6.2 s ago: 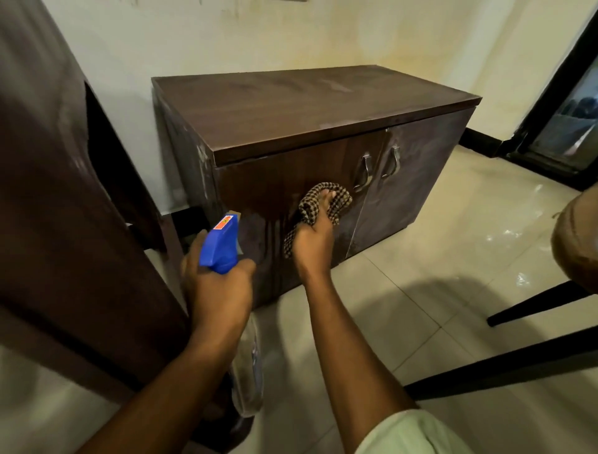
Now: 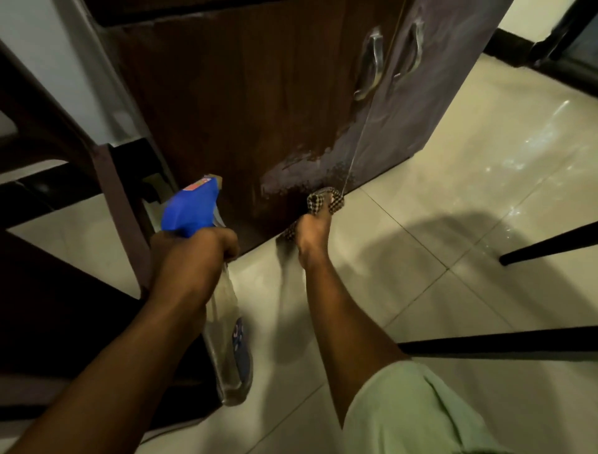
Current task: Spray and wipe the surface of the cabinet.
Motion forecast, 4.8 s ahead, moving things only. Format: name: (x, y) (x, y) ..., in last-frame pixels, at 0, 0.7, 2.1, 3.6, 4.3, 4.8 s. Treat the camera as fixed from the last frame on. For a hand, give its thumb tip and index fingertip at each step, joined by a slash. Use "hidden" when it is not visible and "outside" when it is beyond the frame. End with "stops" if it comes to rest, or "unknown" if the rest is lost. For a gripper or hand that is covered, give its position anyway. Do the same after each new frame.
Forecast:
spray bottle with blue head: (217, 286) (236, 274) (240, 268) (211, 289) (215, 290) (230, 288)
checkered cloth: (320, 204) (333, 196) (345, 168) (305, 168) (288, 179) (273, 207)
left hand: (234, 240)/(229, 231) (253, 232)/(244, 228) (254, 218)/(246, 210) (221, 237)/(215, 227) (227, 236)/(221, 228) (245, 233)/(239, 224)
right hand: (298, 222)/(319, 198) (318, 209)/(333, 185) (331, 175)/(345, 150) (282, 206)/(305, 157) (274, 222)/(284, 163) (248, 242)/(271, 197)

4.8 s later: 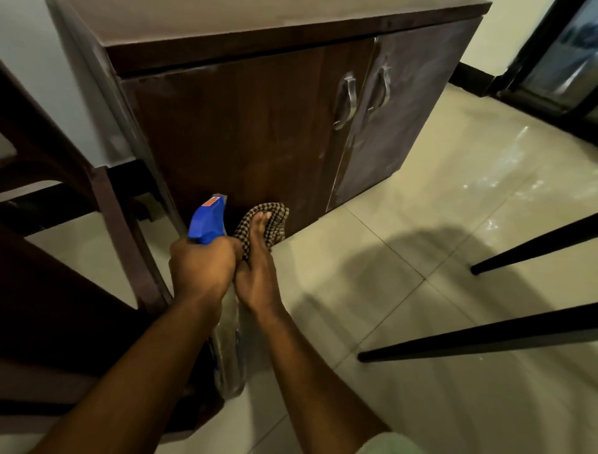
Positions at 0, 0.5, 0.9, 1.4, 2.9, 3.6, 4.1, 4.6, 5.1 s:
spray bottle with blue head: (222, 300) (223, 293) (224, 289) (240, 279) (232, 285) (247, 157) hidden outside outside
checkered cloth: (262, 225) (292, 218) (306, 194) (313, 201) (282, 208) (330, 103) outside outside outside
left hand: (237, 248)/(232, 240) (233, 248)/(226, 241) (235, 245)/(230, 238) (253, 235)/(247, 227) (256, 230)/(247, 219) (293, 103)/(295, 49) outside outside outside
right hand: (239, 257)/(260, 215) (272, 243)/(286, 215) (282, 214)/(310, 179) (299, 215)/(317, 189) (283, 197)/(282, 182) (327, 99)/(338, 81) outside outside outside

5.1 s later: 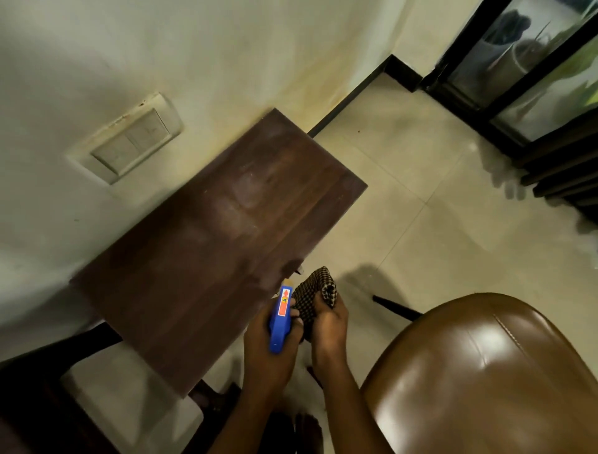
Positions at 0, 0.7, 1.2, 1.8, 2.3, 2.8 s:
spray bottle with blue head: (280, 323) (287, 252) (311, 222) (335, 191) (411, 199) (425, 213)
checkered cloth: (313, 293) (305, 227) (315, 205) (325, 181) (386, 167) (406, 193)
left hand: (302, 321)/(296, 312) (303, 243)/(293, 231) unknown
right hand: (318, 293)/(312, 281) (310, 230)/(307, 222) unknown

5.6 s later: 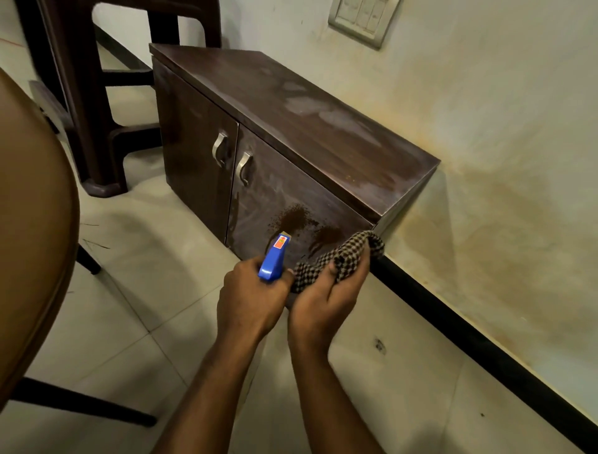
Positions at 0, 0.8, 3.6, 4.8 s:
spray bottle with blue head: (272, 265) (247, 256) (153, 284) (153, 284)
checkered cloth: (336, 261) (332, 276) (352, 246) (354, 225)
left hand: (291, 267)/(281, 273) (268, 255)/(249, 243) (326, 202)/(335, 175) (306, 212)/(332, 173)
right hand: (334, 267)/(365, 243) (342, 278)/(369, 256) (315, 251)/(346, 223) (335, 261)/(329, 226)

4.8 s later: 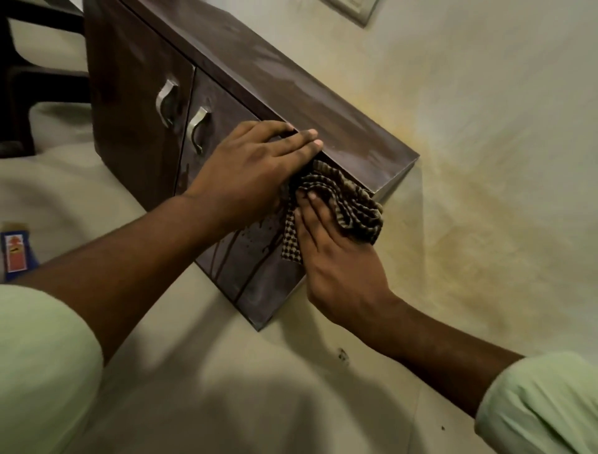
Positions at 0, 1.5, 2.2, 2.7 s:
checkered cloth: (335, 206) (301, 230) (286, 250) (284, 261)
left hand: (276, 186)/(313, 136) (258, 198)/(290, 150) (260, 212)/(291, 168) (252, 219)/(293, 168)
right hand: (309, 249)/(303, 206) (283, 278)/(279, 236) (270, 290)/(264, 248) (272, 301)/(266, 263)

